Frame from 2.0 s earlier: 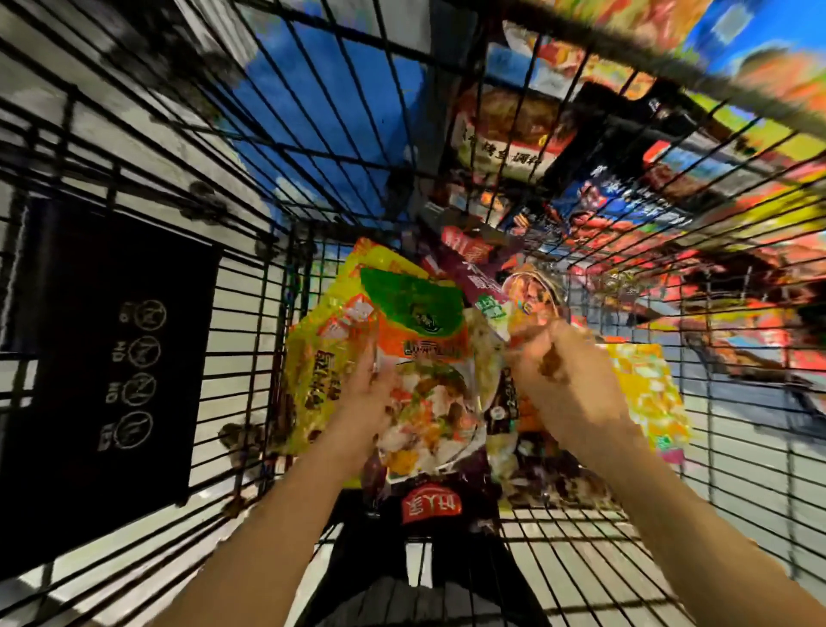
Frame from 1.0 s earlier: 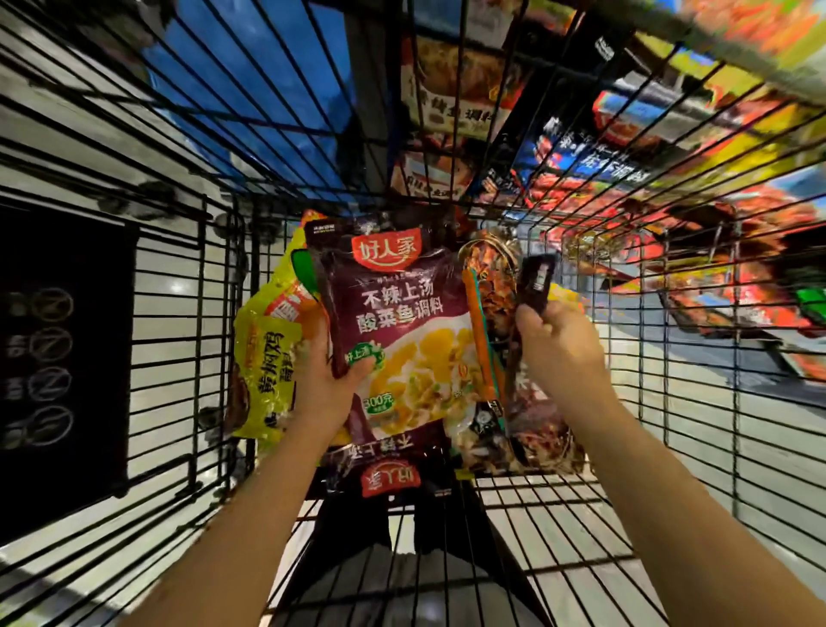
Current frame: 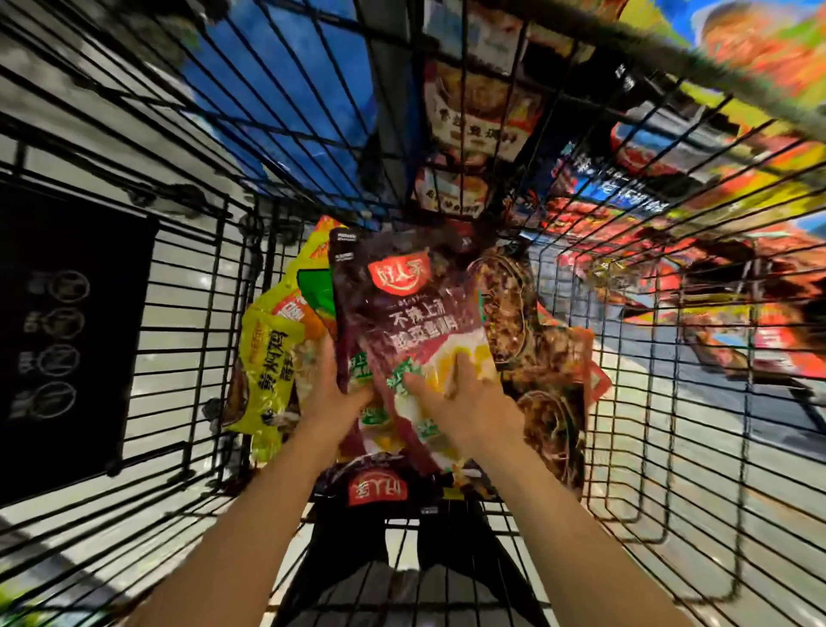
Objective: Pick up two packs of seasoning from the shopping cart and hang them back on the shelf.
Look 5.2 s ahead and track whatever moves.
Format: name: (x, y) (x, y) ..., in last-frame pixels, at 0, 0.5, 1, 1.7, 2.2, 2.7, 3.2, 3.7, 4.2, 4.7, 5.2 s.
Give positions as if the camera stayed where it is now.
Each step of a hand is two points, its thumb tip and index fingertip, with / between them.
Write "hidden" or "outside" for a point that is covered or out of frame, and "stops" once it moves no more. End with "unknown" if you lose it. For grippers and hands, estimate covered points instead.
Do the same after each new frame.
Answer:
purple pickled fish seasoning pack: (355, 349) (358, 352) (334, 456) hidden hidden hidden hidden hidden hidden hidden hidden
purple pickled fish seasoning pack: (423, 343) (430, 354) (436, 445) hidden hidden hidden hidden hidden hidden hidden hidden
left hand: (379, 378)/(324, 327) (361, 378)/(330, 320) (358, 438)/(331, 347) unknown
right hand: (410, 375)/(462, 349) (442, 362)/(495, 328) (429, 462)/(470, 412) unknown

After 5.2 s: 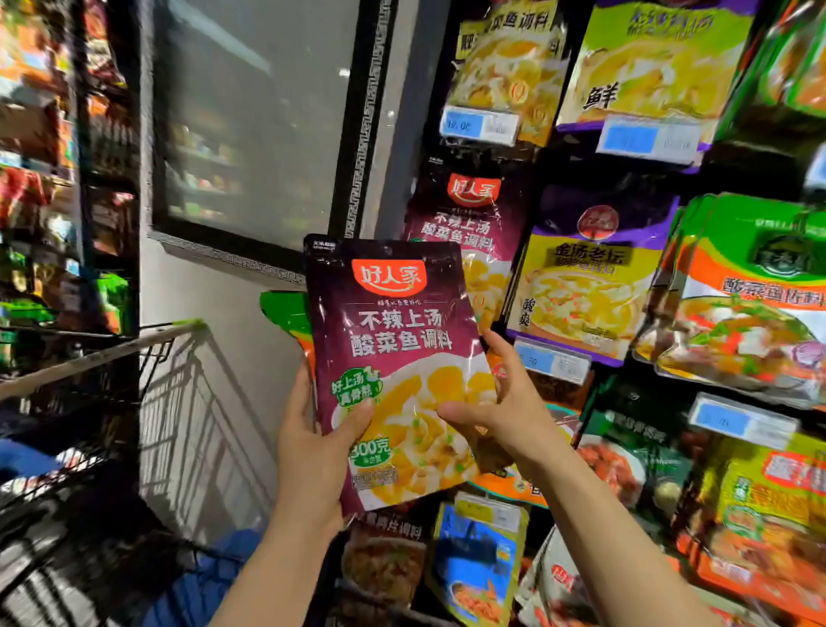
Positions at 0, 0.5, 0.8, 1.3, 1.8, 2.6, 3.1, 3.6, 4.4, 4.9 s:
green-topped pickled fish seasoning pack: (290, 321) (343, 364) (338, 376) (343, 371) (337, 375) (322, 373) (337, 375) (473, 392) outside outside
purple pickled fish seasoning pack: (403, 372) (488, 290) (475, 300) (479, 241) (478, 236) (464, 243) stops
left hand: (372, 404)/(325, 346) (316, 366)/(286, 324) (306, 379)/(281, 337) (308, 375)/(278, 332) (306, 378)/(282, 335) (291, 378)/(267, 338) (303, 386)/(284, 347) (423, 396)/(407, 354) (601, 381)/(586, 337) (593, 395)/(593, 343)
right hand: (441, 413)/(477, 329) (512, 287)/(544, 235) (503, 321)/(531, 275) (514, 263)/(544, 211) (507, 245)/(536, 186) (424, 291)/(432, 248) (424, 285)/(436, 243) (518, 379)/(541, 320) outside outside

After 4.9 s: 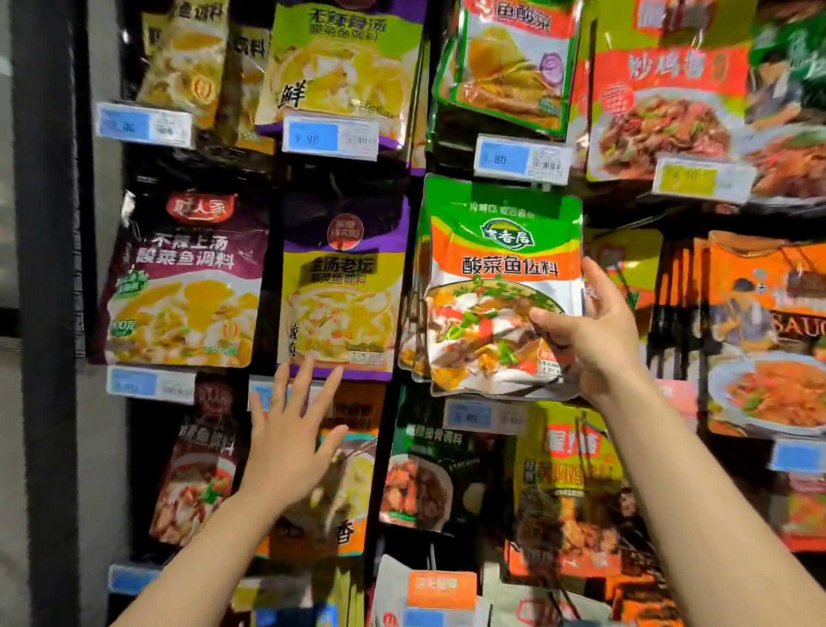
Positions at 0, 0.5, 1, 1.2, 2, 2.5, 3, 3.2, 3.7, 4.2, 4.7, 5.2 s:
green-topped pickled fish seasoning pack: (501, 287) (496, 281) (483, 281) (478, 282) (436, 322) hidden hidden hidden hidden hidden hidden hidden
left hand: (345, 422)/(337, 363) (349, 424)/(337, 363) (351, 421)/(337, 365) (348, 425)/(335, 366) outside outside outside outside outside outside outside outside
right hand: (528, 319)/(576, 261) (521, 299)/(561, 259) (440, 334)/(472, 267) (451, 334)/(472, 273) outside outside outside outside outside outside outside outside

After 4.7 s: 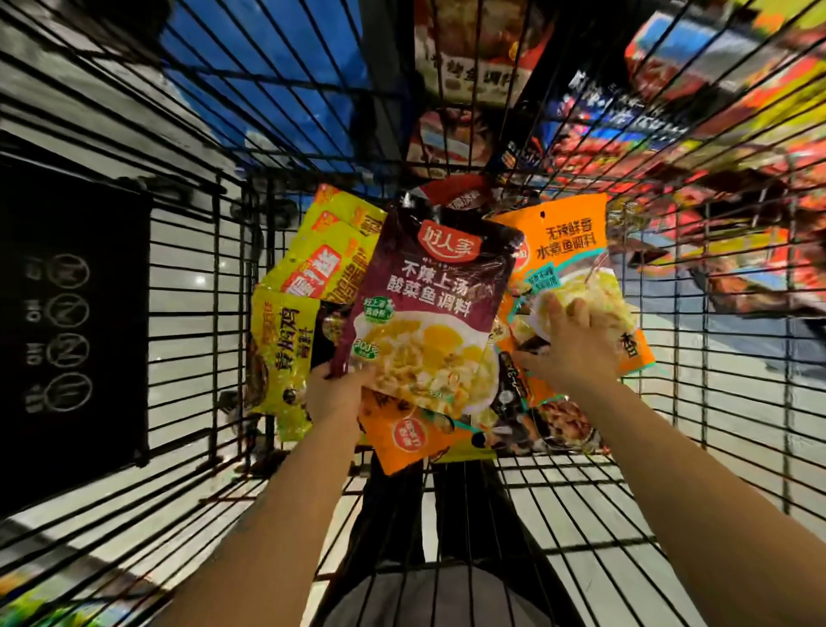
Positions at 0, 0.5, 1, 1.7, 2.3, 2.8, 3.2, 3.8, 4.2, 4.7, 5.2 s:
purple pickled fish seasoning pack: (429, 310) (436, 309) (441, 319) (266, 284) (275, 289) (291, 291) (362, 271) (380, 252) (338, 243) hidden hidden
orange boiled fish seasoning pack: (570, 287) (571, 288) (539, 291) (360, 311) (369, 313) (383, 318) (393, 323) (399, 306) (356, 357) outside hidden
orange boiled fish seasoning pack: (432, 414) (432, 414) (432, 414) (451, 377) (545, 326) (563, 270) (451, 306) (472, 299) (508, 363) hidden hidden
left hand: (373, 364)/(348, 363) (405, 300)/(359, 263) (399, 301)/(393, 308) (307, 332)/(289, 294) (346, 339)/(296, 300) (357, 350)/(307, 300) (415, 326)/(368, 283) (427, 323)/(394, 273) (396, 351)/(352, 278) unknown
right hand: (506, 347)/(552, 291) (506, 357)/(550, 295) (511, 353)/(515, 297) (507, 327)/(523, 314) (542, 358)/(571, 296) (544, 294)/(541, 256) (428, 288)/(434, 272) (465, 338)/(510, 300) (510, 381)/(575, 272) unknown

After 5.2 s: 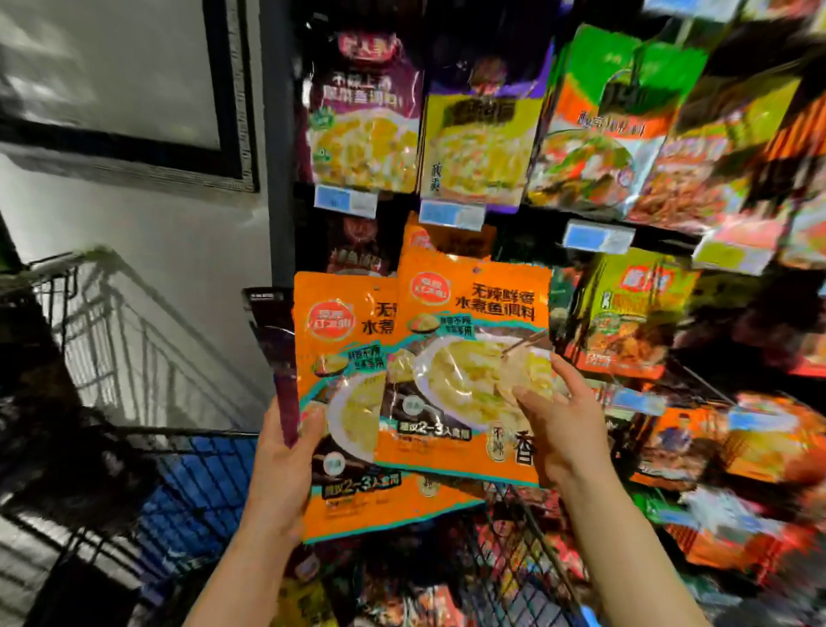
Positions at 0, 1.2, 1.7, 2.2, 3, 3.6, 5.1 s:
purple pickled fish seasoning pack: (275, 356) (342, 352) (331, 369) (317, 371) (264, 401) (377, 362) (382, 402)
orange boiled fish seasoning pack: (361, 407) (404, 369) (401, 380) (391, 382) (359, 402) (468, 369) (453, 282)
orange boiled fish seasoning pack: (467, 368) (469, 293) (470, 295) (460, 295) (456, 281) (476, 257) hidden
left hand: (320, 408)/(317, 385) (386, 380)/(373, 360) (373, 394)/(359, 371) (363, 394)/(349, 373) (317, 425)/(292, 403) (421, 387)/(392, 364) (365, 402)/(348, 377)
right hand: (509, 396)/(533, 355) (503, 307)/(512, 278) (503, 304)/(513, 277) (498, 305)/(506, 278) (474, 298)/(491, 280) (501, 379)/(511, 332) (477, 302)/(499, 273)

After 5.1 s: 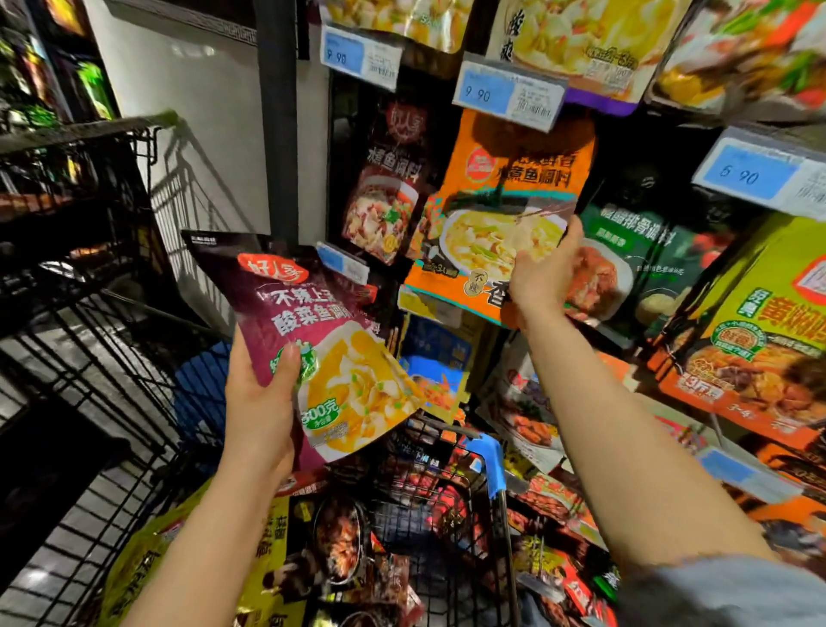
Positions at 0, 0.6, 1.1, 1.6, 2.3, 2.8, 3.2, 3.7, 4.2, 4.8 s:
purple pickled fish seasoning pack: (316, 349) (314, 327) (295, 321) (333, 137) outside outside outside outside outside outside
orange boiled fish seasoning pack: (503, 217) (507, 205) (503, 208) hidden hidden (465, 173) stops
left hand: (293, 342)/(273, 303) (288, 339)/(275, 300) (274, 332)/(262, 287) (298, 187)/(278, 113) (300, 12)/outside (294, 40)/outside (292, 25)/outside stops
right hand: (523, 252)/(573, 216) (442, 273)/(447, 230) (447, 261)/(458, 214) (420, 210)/(500, 82) outside outside outside outside outside outside

